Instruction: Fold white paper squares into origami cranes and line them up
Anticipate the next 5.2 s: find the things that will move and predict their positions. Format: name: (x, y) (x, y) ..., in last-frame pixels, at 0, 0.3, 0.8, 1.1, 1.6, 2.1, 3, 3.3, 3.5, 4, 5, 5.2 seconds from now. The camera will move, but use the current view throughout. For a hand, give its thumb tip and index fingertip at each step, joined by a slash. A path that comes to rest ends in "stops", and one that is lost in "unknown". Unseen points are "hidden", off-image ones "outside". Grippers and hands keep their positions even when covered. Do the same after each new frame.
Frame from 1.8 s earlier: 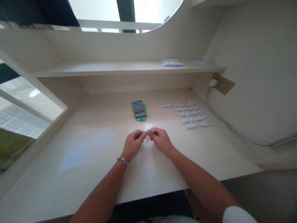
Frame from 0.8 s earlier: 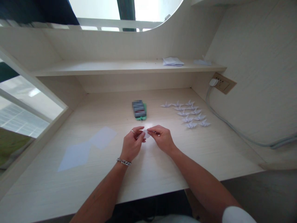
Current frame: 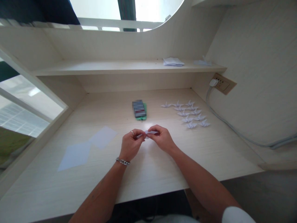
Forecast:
left hand: (146, 135)/(145, 135) (148, 136)/(147, 135) (148, 136)/(146, 135) (149, 137)/(147, 137) (148, 138)/(147, 139) (149, 137)/(147, 137) (146, 136)/(145, 132) (145, 135)/(145, 131) (145, 134)/(144, 131) (142, 129)/(139, 124) (147, 135)/(144, 130) (148, 136)/(146, 134)

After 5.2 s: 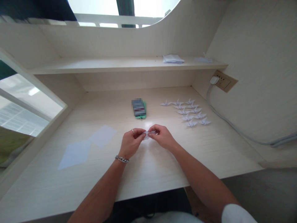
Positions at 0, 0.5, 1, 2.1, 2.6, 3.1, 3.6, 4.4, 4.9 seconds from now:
left hand: (147, 134)/(146, 132) (148, 137)/(147, 136) (147, 137)/(147, 136) (146, 135)/(144, 131) (142, 130)/(142, 127) (145, 133)/(143, 129) (147, 137)/(146, 136) (146, 135)/(145, 133) (147, 136)/(144, 134)

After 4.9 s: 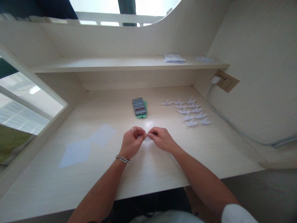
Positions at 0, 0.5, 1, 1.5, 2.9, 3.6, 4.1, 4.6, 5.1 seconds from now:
partly folded white paper crane: (148, 138) (147, 136) (146, 129) (146, 133) (147, 136) (147, 139) (146, 129) stops
right hand: (148, 135)/(147, 136) (150, 132)/(149, 133) (149, 129)/(149, 131) (149, 132)/(149, 129) (148, 135)/(147, 136) (149, 136)/(148, 139) (150, 129)/(150, 131) (149, 130)/(148, 129) (147, 132)/(148, 132)

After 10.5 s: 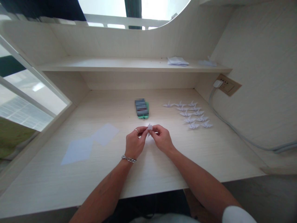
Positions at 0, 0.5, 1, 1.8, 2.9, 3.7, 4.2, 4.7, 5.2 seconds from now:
partly folded white paper crane: (149, 129) (148, 131) (147, 129) (149, 132) (149, 134) (150, 130) (150, 135) stops
right hand: (149, 130)/(148, 130) (148, 130)/(149, 130) (146, 134)/(148, 133) (150, 133)/(151, 130) (149, 135)/(155, 133) (149, 131)/(147, 130) (150, 135)/(149, 132) stops

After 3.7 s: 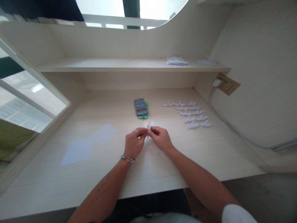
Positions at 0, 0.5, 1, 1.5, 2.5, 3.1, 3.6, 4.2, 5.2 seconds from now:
partly folded white paper crane: (149, 129) (149, 135) (149, 136) (149, 137) (147, 132) (147, 128) stops

